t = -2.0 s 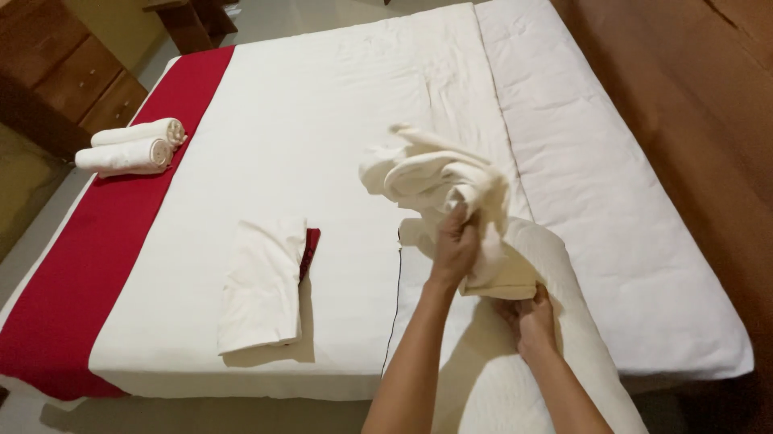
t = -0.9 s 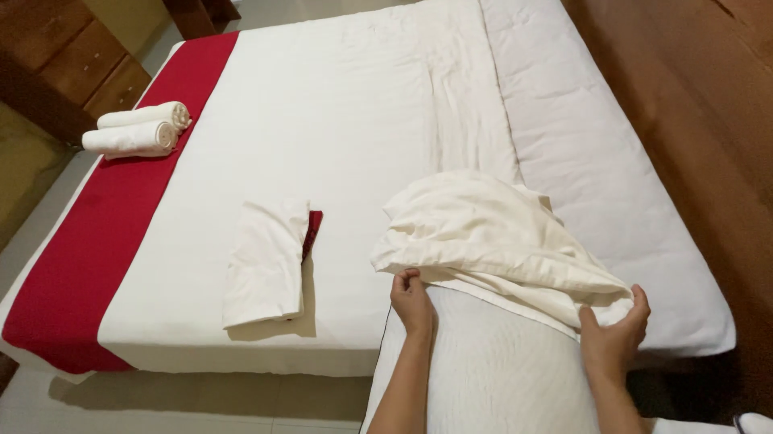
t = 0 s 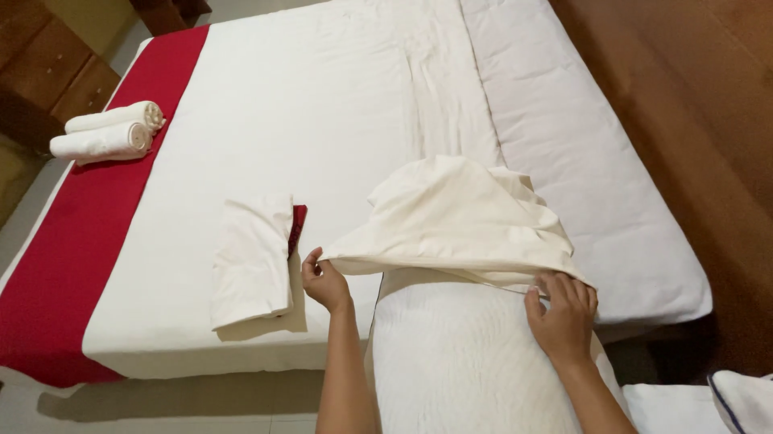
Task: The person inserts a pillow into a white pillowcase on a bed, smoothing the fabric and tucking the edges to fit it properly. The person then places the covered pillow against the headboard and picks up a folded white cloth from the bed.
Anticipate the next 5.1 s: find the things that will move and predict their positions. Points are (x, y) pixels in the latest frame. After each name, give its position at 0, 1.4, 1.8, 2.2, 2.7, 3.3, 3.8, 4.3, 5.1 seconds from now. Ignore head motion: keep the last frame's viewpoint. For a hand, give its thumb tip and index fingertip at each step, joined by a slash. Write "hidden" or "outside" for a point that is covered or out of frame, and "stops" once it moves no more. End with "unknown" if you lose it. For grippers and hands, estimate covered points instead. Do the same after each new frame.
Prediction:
white pillowcase: (459, 227) (467, 239) (464, 250) (466, 245) (466, 246) (471, 245) (465, 245) (458, 248) (467, 241)
left hand: (321, 262)/(322, 249) (482, 314)/(486, 310) (488, 338)/(490, 330) (448, 307)/(456, 296) (444, 313)/(450, 311) (486, 314)/(489, 307) (438, 303)/(441, 300) (449, 313)/(454, 304) (374, 302)/(388, 288)
right hand: (536, 289)/(541, 279) (518, 287)/(511, 266) (538, 305)/(537, 298) (540, 299)/(537, 283) (550, 305)/(539, 294) (539, 309)/(535, 299) (574, 304)/(593, 290) (494, 325)/(503, 293) (587, 310)/(576, 284)

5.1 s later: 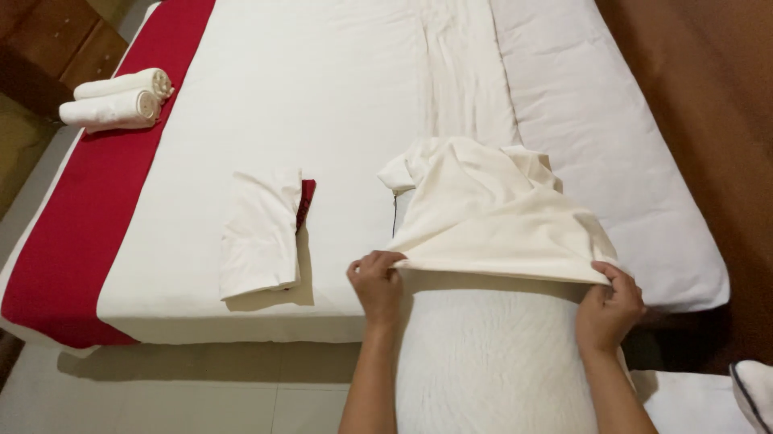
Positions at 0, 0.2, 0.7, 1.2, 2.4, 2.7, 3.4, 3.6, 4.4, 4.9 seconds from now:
white pillowcase: (486, 215) (472, 217) (481, 217) (472, 211) (453, 213) (485, 226) (482, 228) (462, 217) (458, 223) (456, 225)
left hand: (387, 269)/(402, 256) (342, 268)/(349, 246) (502, 269)/(508, 256) (454, 287)/(454, 241) (372, 237)/(382, 234) (399, 211)/(406, 208) (438, 240)/(441, 251) (373, 231)/(383, 238) (338, 187)/(330, 182) (510, 267)/(522, 236)
right hand: (604, 293)/(595, 265) (583, 287)/(572, 264) (565, 287)/(551, 271) (501, 288)/(501, 270) (538, 228)/(531, 212) (601, 243)/(605, 244) (534, 275)/(542, 249) (536, 259)/(550, 245) (570, 239)/(565, 245) (560, 278)/(554, 287)

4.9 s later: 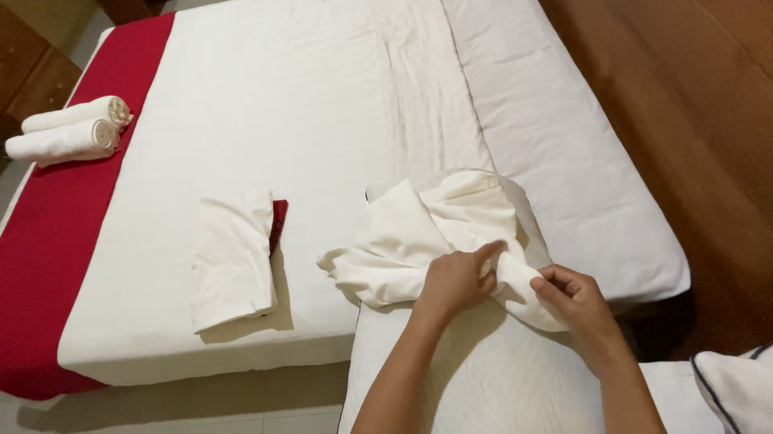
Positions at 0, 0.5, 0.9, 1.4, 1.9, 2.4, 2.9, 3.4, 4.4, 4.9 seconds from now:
white pillowcase: (429, 237) (451, 228) (463, 215) (444, 232) (448, 231) (447, 230) (466, 231) (456, 225) (477, 214) (447, 222)
left hand: (485, 274)/(493, 242) (462, 235)/(463, 230) (414, 217)/(402, 188) (495, 273)/(493, 260) (497, 288)/(498, 275) (485, 291)/(496, 270) (456, 236)/(438, 202) (471, 255)/(467, 236) (459, 256)/(462, 236) (518, 240)/(494, 221)
right hand: (533, 281)/(529, 290) (541, 270)/(542, 277) (605, 208)/(600, 204) (501, 281)/(507, 269) (510, 283)/(510, 272) (495, 289)/(507, 272) (509, 309)/(501, 298) (544, 263)/(543, 260) (601, 224)/(600, 216) (503, 311)/(495, 294)

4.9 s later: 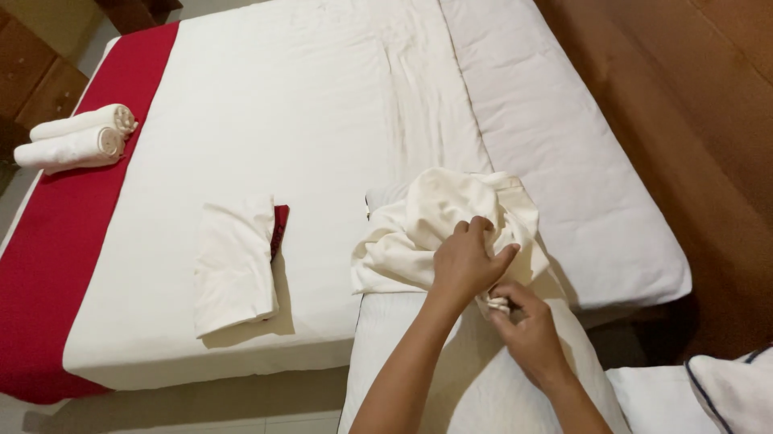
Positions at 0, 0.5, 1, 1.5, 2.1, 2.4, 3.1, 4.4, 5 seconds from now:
white pillowcase: (441, 229) (462, 236) (489, 159) (471, 217) (462, 219) (458, 222) (462, 224) (416, 211) (407, 205)
left hand: (511, 246)/(487, 228) (469, 201)/(461, 207) (422, 178)/(425, 152) (399, 244)/(385, 226) (346, 243)/(343, 239) (409, 270)/(398, 236) (484, 265)/(480, 260) (325, 206)/(330, 205) (325, 183)/(331, 185)
right hand: (497, 317)/(489, 301) (505, 303)/(501, 289) (584, 206)/(599, 195) (575, 260)/(586, 250) (566, 267)/(575, 255) (528, 282)/(515, 261) (515, 277)/(525, 276) (497, 225)/(499, 208) (425, 233)/(459, 197)

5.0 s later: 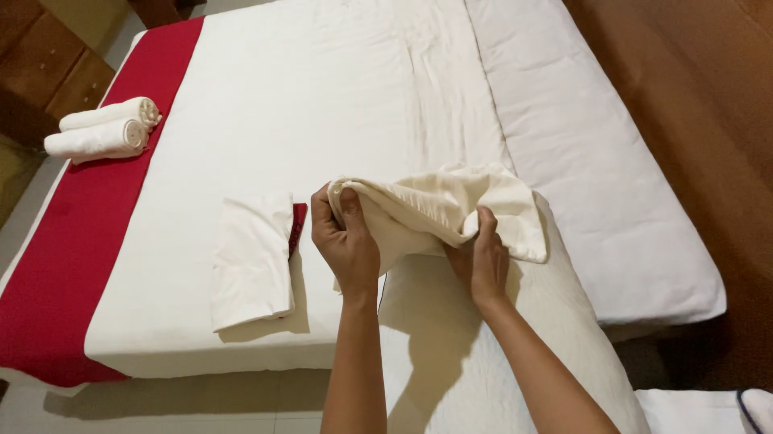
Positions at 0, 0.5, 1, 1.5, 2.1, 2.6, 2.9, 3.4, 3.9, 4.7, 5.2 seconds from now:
white pillowcase: (429, 213) (413, 229) (447, 195) (442, 268) (445, 269) (477, 274) (462, 275) (464, 272) (464, 272) (460, 275) (466, 272)
left hand: (348, 190)/(354, 192) (319, 194)/(328, 198) (299, 185)/(301, 176) (281, 321)/(281, 308) (537, 311)/(524, 261) (468, 237)/(474, 224) (562, 328)/(574, 301) (568, 351)/(579, 345) (559, 334)/(570, 320) (536, 252)/(534, 251) (561, 252)/(557, 248)
right hand: (443, 240)/(480, 205) (531, 182)/(523, 179) (555, 207)/(544, 186) (504, 344)/(498, 324) (560, 281)/(551, 279) (626, 313)/(614, 318) (599, 317)/(588, 310) (578, 222)/(576, 237) (575, 194)/(576, 183) (593, 303)/(595, 324) (577, 335)/(569, 306)

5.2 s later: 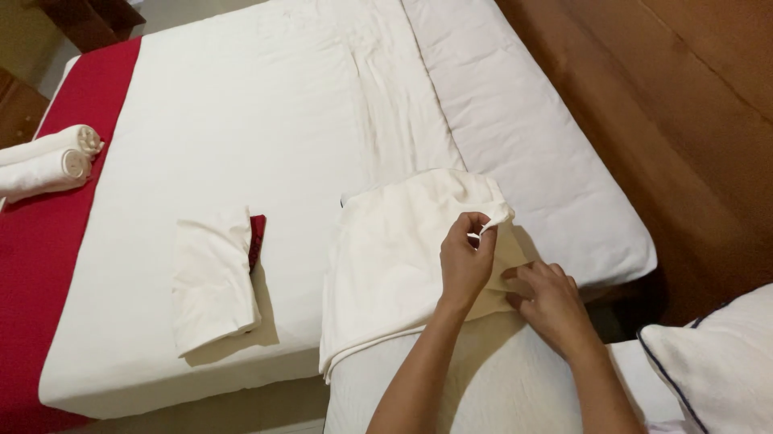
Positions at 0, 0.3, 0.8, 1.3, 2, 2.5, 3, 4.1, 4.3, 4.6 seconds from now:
white pillowcase: (413, 259) (413, 260) (419, 260) (428, 259) (419, 257) (419, 263) (394, 261) (439, 246) (438, 245) (454, 263)
left hand: (492, 228)/(489, 226) (487, 226)/(486, 221) (509, 247)/(506, 242) (542, 299)/(545, 288) (423, 317)/(430, 305) (427, 331)/(429, 318) (431, 335)/(433, 322) (387, 330)/(394, 303) (366, 316)/(366, 304) (380, 334)/(389, 327)
right hand: (519, 304)/(510, 279) (536, 306)/(534, 311) (544, 285)/(546, 277) (560, 277)/(568, 269) (544, 272)/(551, 259) (553, 273)/(571, 251) (429, 308)/(419, 277) (572, 260)/(561, 244) (565, 273)/(563, 259) (564, 249)/(571, 221)

